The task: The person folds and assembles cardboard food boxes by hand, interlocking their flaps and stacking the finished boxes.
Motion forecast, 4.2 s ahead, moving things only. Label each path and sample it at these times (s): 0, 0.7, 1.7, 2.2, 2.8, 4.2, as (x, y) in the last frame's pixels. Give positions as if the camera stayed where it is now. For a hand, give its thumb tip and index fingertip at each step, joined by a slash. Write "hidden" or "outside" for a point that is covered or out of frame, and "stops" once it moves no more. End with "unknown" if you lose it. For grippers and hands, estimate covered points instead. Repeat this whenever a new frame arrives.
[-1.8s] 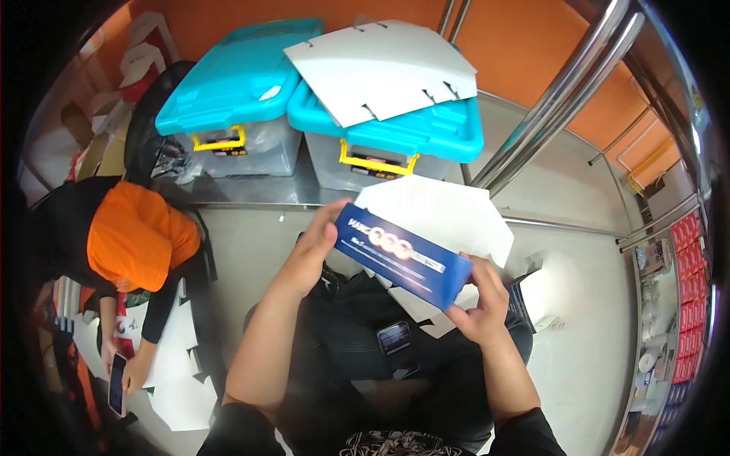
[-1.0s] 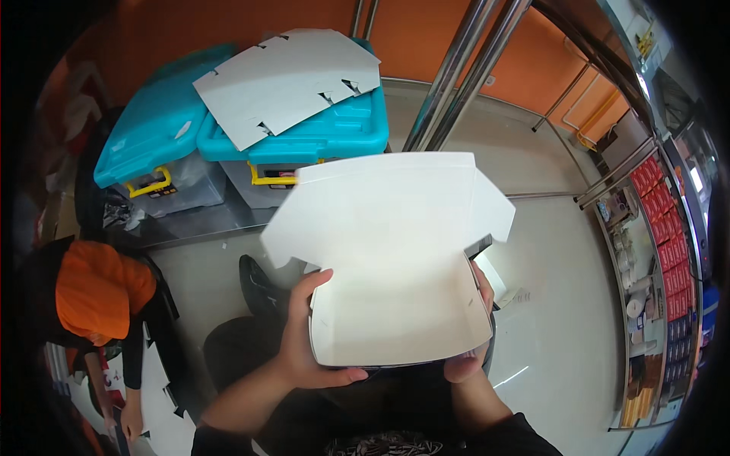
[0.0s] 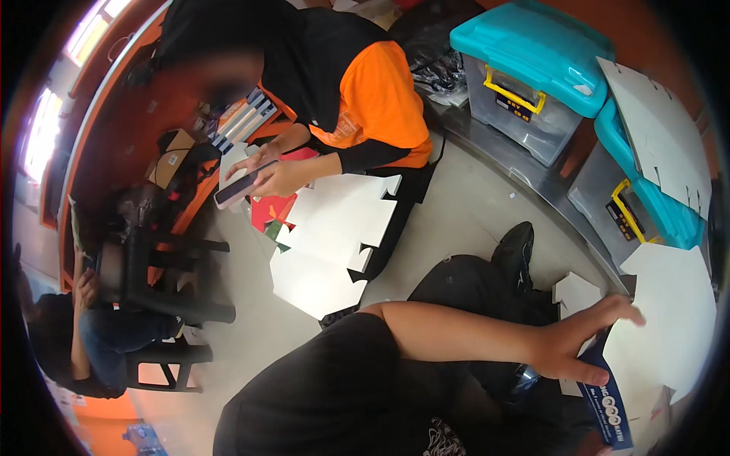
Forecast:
blue and white cardboard food box: (644, 348) (632, 360) (636, 371) (641, 369) (634, 369) hidden
left hand: (588, 396)/(638, 326) (575, 397)/(637, 329) (578, 401)/(626, 362) (577, 399)/(643, 324) (577, 400)/(615, 347) (592, 329)/(622, 270)

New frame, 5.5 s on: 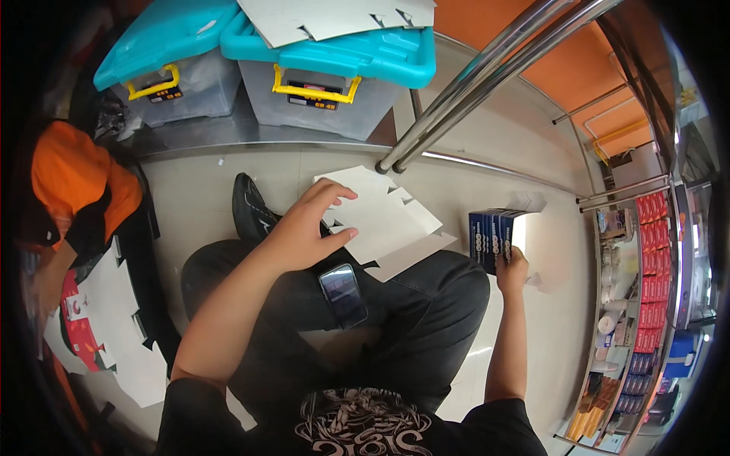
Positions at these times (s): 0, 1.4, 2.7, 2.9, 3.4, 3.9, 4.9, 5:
stack of nested blue food boxes: (493, 239) (401, 189) (421, 243) (423, 249) (422, 253) (420, 251) (414, 251) (410, 236)
left hand: (353, 231)/(351, 195) (318, 181)/(362, 184) (349, 290)/(362, 217) (347, 292)/(362, 221) (348, 295)/(364, 222) (355, 294)/(370, 221) (331, 310)/(353, 240) (327, 310)/(347, 239)
right hand: (501, 252)/(504, 249) (480, 243)/(477, 194) (522, 292)/(556, 249) (512, 258)/(534, 232) (507, 263)/(531, 231) (496, 263)/(526, 224) (486, 262)/(513, 227) (505, 265)/(526, 224)

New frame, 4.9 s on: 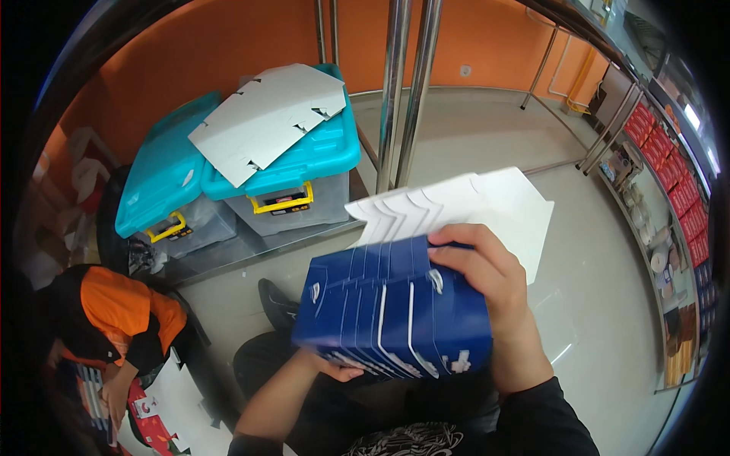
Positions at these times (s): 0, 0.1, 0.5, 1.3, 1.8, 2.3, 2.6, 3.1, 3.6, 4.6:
stack of nested blue food boxes: (401, 296) (390, 287) (387, 284) (383, 273) (363, 280) (341, 286) (394, 257) (520, 222) (484, 241) (433, 259)
left hand: (355, 363)/(356, 304) (351, 364)/(350, 305) (356, 350)/(340, 282) (352, 334)/(338, 275) (352, 344)/(325, 276) (357, 333)/(320, 249) (342, 308)/(316, 241) (341, 303)/(326, 276) outside (349, 310)/(341, 291)
right hand: (437, 285)/(433, 251) (449, 282)/(442, 243) (452, 270)/(428, 234) (454, 263)/(410, 243) (443, 298)/(412, 259) (411, 317)/(405, 275) (455, 283)/(456, 251) (520, 234)/(523, 224) (498, 261)/(498, 251) (405, 300)/(402, 298)

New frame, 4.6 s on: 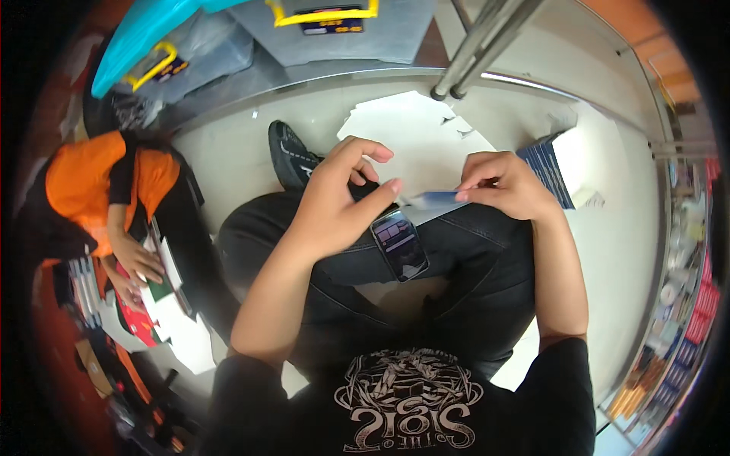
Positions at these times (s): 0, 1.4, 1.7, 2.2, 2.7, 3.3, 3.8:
blue and white cardboard food box: (420, 154) (489, 142) (443, 149) (396, 175) (396, 178) (399, 180) (381, 176)
left hand: (391, 188)/(386, 157) (418, 201)/(382, 171) (364, 171)/(368, 155) (393, 196)/(397, 180) (397, 207)/(401, 193) (355, 191)/(353, 157) (349, 188)/(339, 172)
right hand: (465, 192)/(461, 188) (543, 191)/(561, 171) (493, 181)/(499, 161) (427, 186)/(456, 169) (424, 191)/(445, 176) (432, 212)/(416, 170) (432, 212)/(404, 196)

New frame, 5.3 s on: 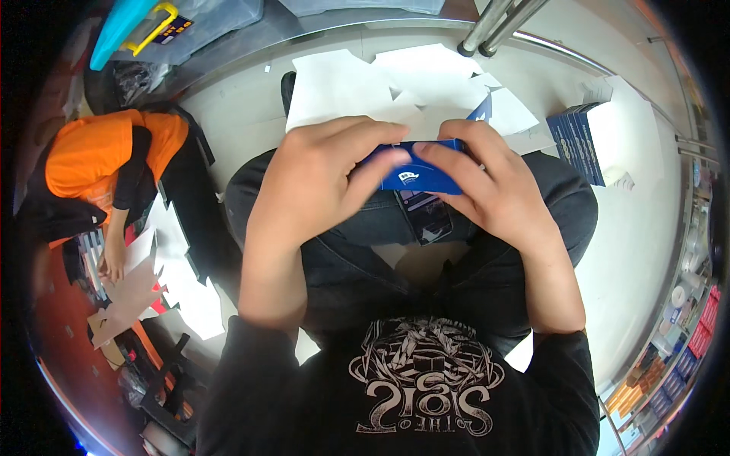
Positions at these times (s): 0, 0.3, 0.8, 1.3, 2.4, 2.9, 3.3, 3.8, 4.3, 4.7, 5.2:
blue and white cardboard food box: (401, 137) (418, 105) (454, 79) (463, 112) (389, 106) (404, 95) (391, 89) (400, 96) (405, 107) (407, 113) (416, 120)
left hand: (391, 164)/(404, 131) (395, 163)/(403, 72) (383, 149)/(346, 54) (415, 175)/(410, 111) (413, 124)/(394, 111) (378, 125)/(356, 98) (388, 140)/(380, 121) (387, 121)/(380, 101) (379, 127)/(385, 100) (385, 143)/(395, 112) (399, 153)/(399, 145)
right hand: (445, 188)/(422, 152) (456, 163)/(484, 91) (544, 130)/(554, 114) (458, 151)/(482, 89) (427, 152)/(434, 136) (419, 151)/(412, 89) (404, 144)/(378, 100) (416, 152)/(409, 116) (417, 144)/(405, 100) (430, 144)/(411, 127) (436, 129)/(421, 104)

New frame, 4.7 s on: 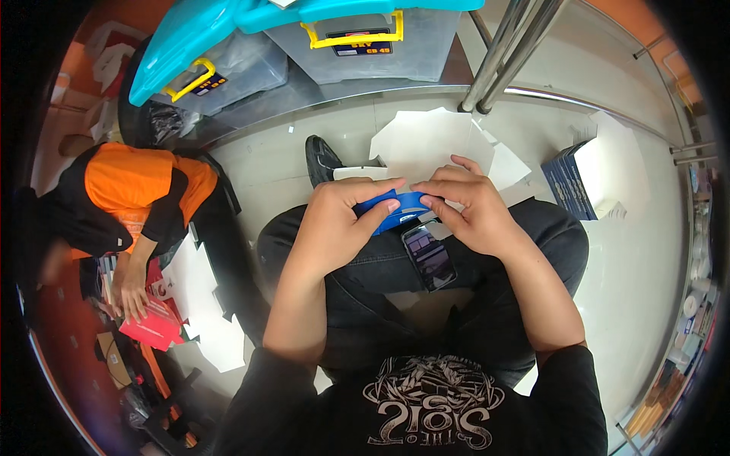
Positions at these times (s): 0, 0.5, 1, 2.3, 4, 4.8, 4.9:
blue and white cardboard food box: (413, 177) (420, 183) (417, 178) (417, 179) (413, 131) (415, 143) (417, 143)
left hand: (395, 203)/(402, 176) (407, 211)/(407, 204) (397, 196)/(392, 197) (407, 197)/(403, 199) (374, 173)/(358, 120) (359, 189)/(365, 122) (363, 191)/(364, 118)
right hand: (433, 202)/(417, 188) (436, 189)/(423, 169) (451, 163)/(443, 148) (428, 198)/(427, 176) (495, 157)/(489, 104) (508, 169)/(474, 118) (509, 170)/(473, 118)

